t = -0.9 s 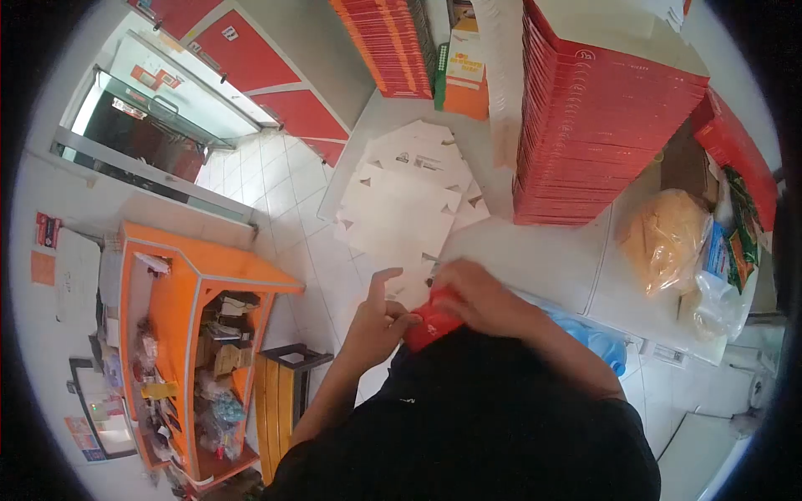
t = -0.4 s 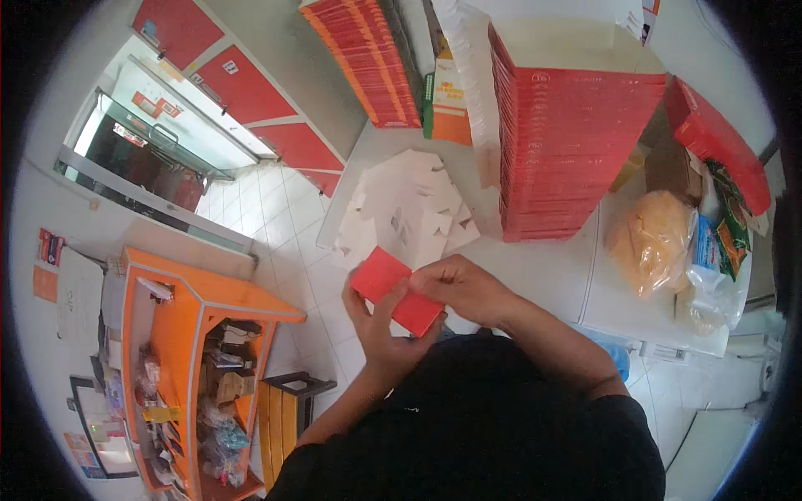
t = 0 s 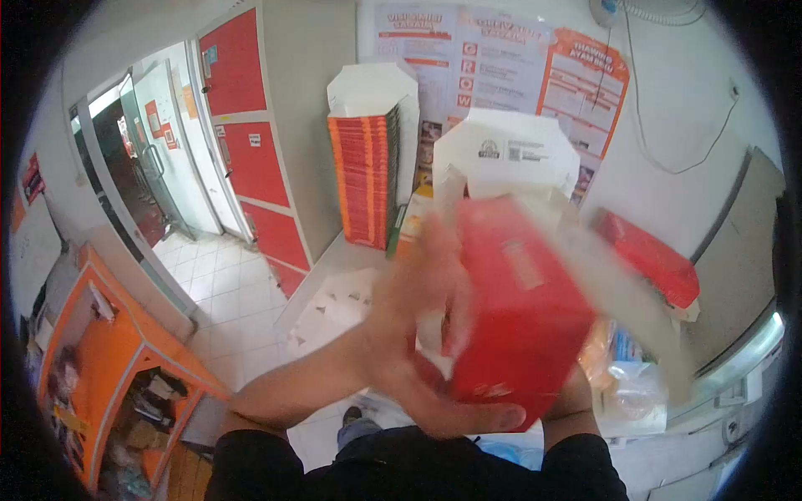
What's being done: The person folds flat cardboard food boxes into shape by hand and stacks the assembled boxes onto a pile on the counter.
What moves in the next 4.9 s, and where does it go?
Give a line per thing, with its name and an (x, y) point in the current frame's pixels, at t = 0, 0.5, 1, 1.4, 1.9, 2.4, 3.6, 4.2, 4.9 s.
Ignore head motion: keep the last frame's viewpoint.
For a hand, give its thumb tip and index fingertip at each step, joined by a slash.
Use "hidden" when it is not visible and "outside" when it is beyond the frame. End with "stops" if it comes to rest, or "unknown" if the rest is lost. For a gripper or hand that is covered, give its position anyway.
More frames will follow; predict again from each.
red and white cardboard food box: (524, 307) (520, 174) (515, 172) (517, 171) (522, 167) (513, 177) (514, 190) stops
left hand: (503, 359)/(470, 259) (477, 247)/(469, 203) (473, 239)/(461, 196) (478, 240)/(462, 202) (480, 239)/(466, 194) (483, 242)/(477, 210) (381, 379)/(368, 352) (376, 373)/(368, 349) (377, 371)/(368, 345)
right hand: (493, 230)/(491, 222) (554, 189)/(561, 174) (555, 194)/(555, 174) (556, 192)/(554, 173) (560, 197)/(557, 176) (564, 196)/(566, 185) (530, 148)/(531, 124) (389, 421)/(380, 397) (402, 419)/(398, 399)

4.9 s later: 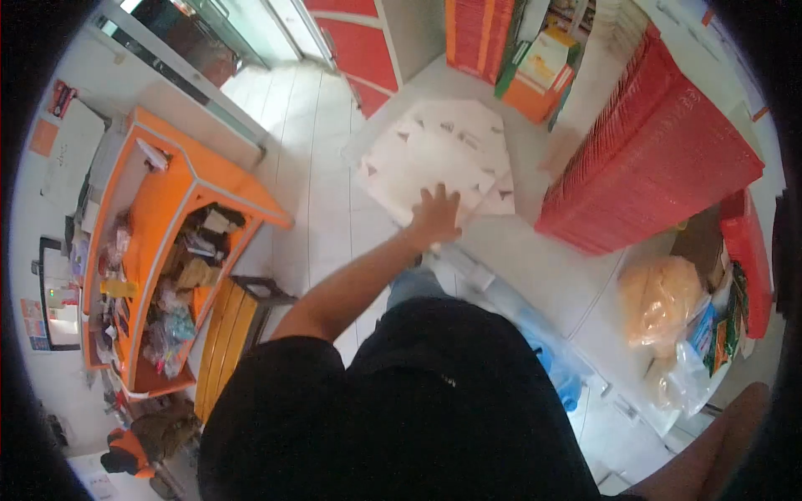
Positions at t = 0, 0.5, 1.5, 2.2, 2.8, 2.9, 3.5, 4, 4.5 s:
red and white cardboard food box: (432, 163) (428, 166) (444, 166) (397, 187) (443, 191) (455, 209) (452, 204) (446, 207) (440, 223)
left hand: (455, 227)/(453, 192) (463, 229)/(455, 196) (452, 164)/(454, 166) (439, 215)/(453, 213) (435, 231)/(446, 227) (450, 245)/(457, 238) (458, 251)/(456, 229) (436, 251)/(422, 238) (419, 286)/(427, 264)
right hand: (470, 310)/(474, 281) (481, 316)/(487, 290) (471, 276)/(485, 236) (445, 218)/(448, 187) (498, 230)/(501, 189) (501, 232)/(489, 201) (483, 262)/(477, 221) (441, 306)/(445, 241) (444, 316)/(450, 261)

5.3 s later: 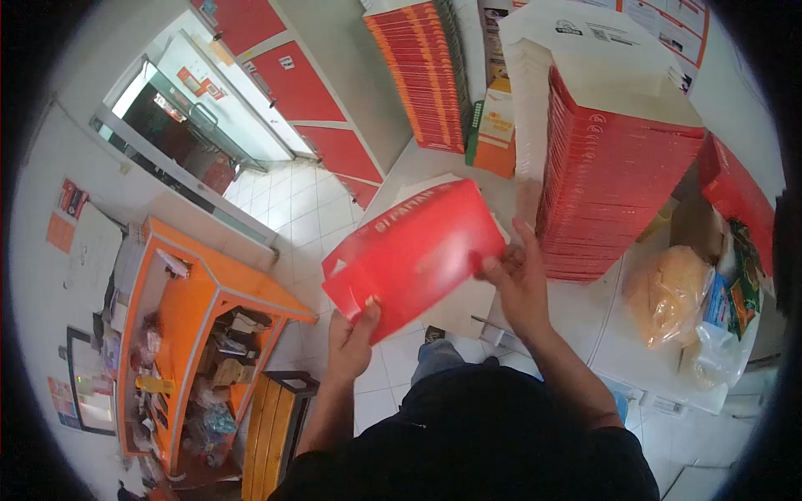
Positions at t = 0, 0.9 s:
red and white cardboard food box: (416, 257) (426, 291)
left hand: (371, 305)/(380, 298) (448, 308)/(450, 296)
right hand: (476, 272)/(488, 244) (445, 316)/(447, 284)

